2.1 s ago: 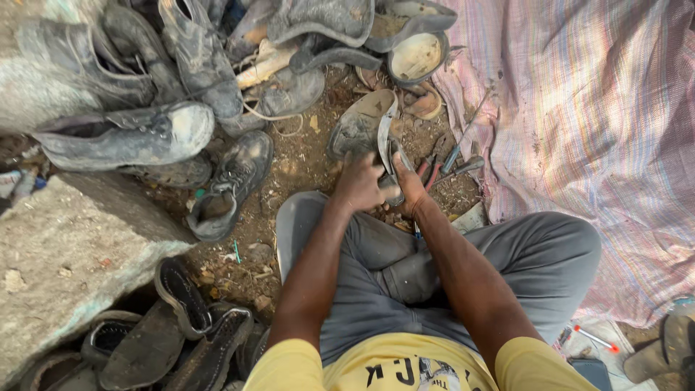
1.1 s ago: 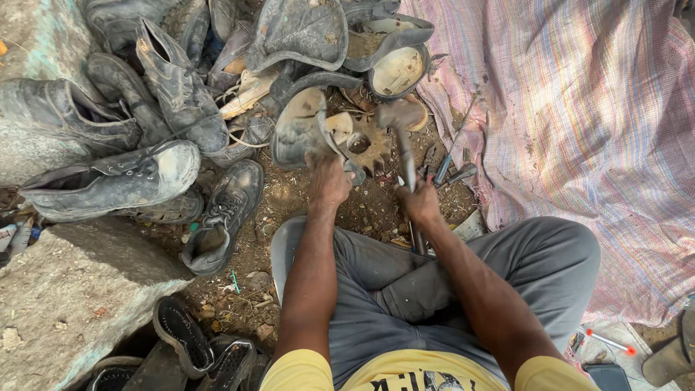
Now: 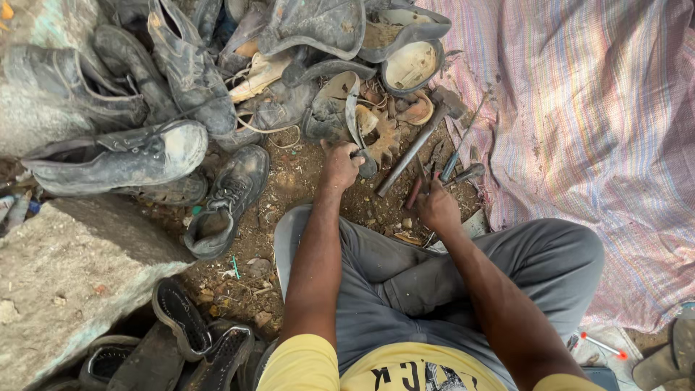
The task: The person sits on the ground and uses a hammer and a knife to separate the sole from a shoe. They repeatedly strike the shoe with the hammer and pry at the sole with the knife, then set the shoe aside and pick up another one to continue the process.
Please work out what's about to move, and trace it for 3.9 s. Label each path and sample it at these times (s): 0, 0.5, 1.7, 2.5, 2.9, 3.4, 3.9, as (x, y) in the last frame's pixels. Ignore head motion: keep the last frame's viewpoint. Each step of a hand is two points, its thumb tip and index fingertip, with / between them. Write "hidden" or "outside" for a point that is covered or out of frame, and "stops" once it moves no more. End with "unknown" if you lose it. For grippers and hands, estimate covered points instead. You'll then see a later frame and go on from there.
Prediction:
worn gray shoe upper: (338, 115) (337, 118) (339, 120) (346, 118) (350, 112) (351, 112) (356, 110)
knife with blue-banded handle: (425, 180) (377, 155) (369, 166) (370, 170) (372, 176) (373, 188) (373, 188)
right hand: (419, 196)/(429, 187) (388, 161)/(388, 164) (384, 178)/(392, 176) (384, 187)/(388, 182) (380, 194)/(386, 196) (383, 203)/(385, 206) (377, 205)/(380, 201)

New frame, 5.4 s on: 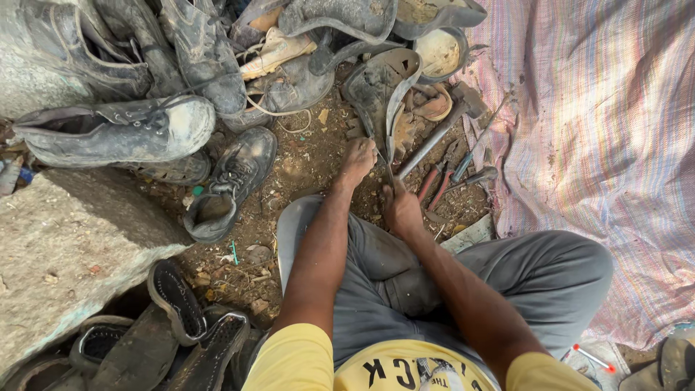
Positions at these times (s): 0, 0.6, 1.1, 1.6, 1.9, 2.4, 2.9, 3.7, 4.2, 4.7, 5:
worn gray shoe upper: (382, 91) (390, 90) (385, 88) (386, 100) (409, 128) (414, 135) (428, 131) (417, 139) (424, 125) (413, 126) (411, 121)
knife with blue-banded handle: (389, 173) (385, 166) (413, 214) stops
left hand: (373, 141)/(371, 154) (371, 141)/(371, 152) (370, 137)/(361, 136) (342, 125)/(340, 126) (339, 124)/(343, 131) (346, 122)/(349, 122) (371, 121)/(361, 120) (357, 126)/(352, 134) (363, 122)/(360, 132) (349, 126)/(350, 142) (343, 122)/(344, 129)
right hand: (388, 189)/(394, 180) (385, 186)/(392, 177) (408, 172)/(411, 154) (378, 140)/(372, 127) (387, 158)/(387, 160) (408, 198)/(397, 166) (406, 157)/(402, 149) (400, 186)/(397, 165) (371, 153)/(373, 142) (371, 178)/(371, 171) (363, 173)/(365, 163)

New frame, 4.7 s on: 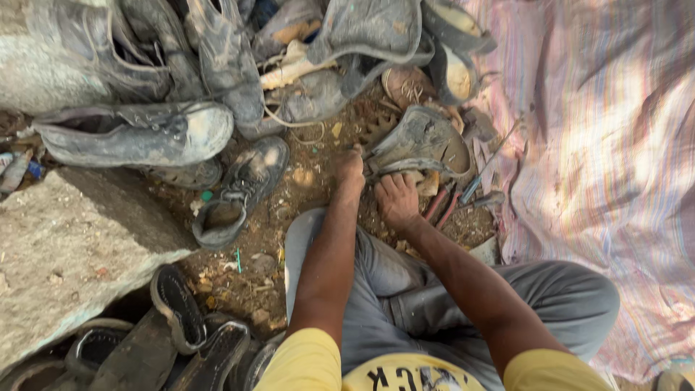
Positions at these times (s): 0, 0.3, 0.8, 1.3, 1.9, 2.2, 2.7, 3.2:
worn gray shoe upper: (424, 146) (422, 141) (425, 143) (427, 162) (431, 172) (440, 180) (441, 189) (440, 179)
torn gray leather shoe piece: hidden hidden hidden (383, 153) (358, 127) (376, 133) (517, 174) hidden
left hand: (360, 142)/(359, 158) (354, 139)/(355, 146) (359, 137)/(356, 147) (351, 138)/(350, 150) (319, 136)/(322, 146) (327, 144)/(324, 160) (383, 167)/(382, 177) (408, 173)/(397, 167)
right hand: (380, 195)/(380, 188) (373, 190)/(375, 180) (383, 175)/(378, 170) (419, 200)/(416, 196) (444, 189)/(441, 183) (428, 191)/(425, 180) (504, 204)/(497, 199) outside/(691, 266)

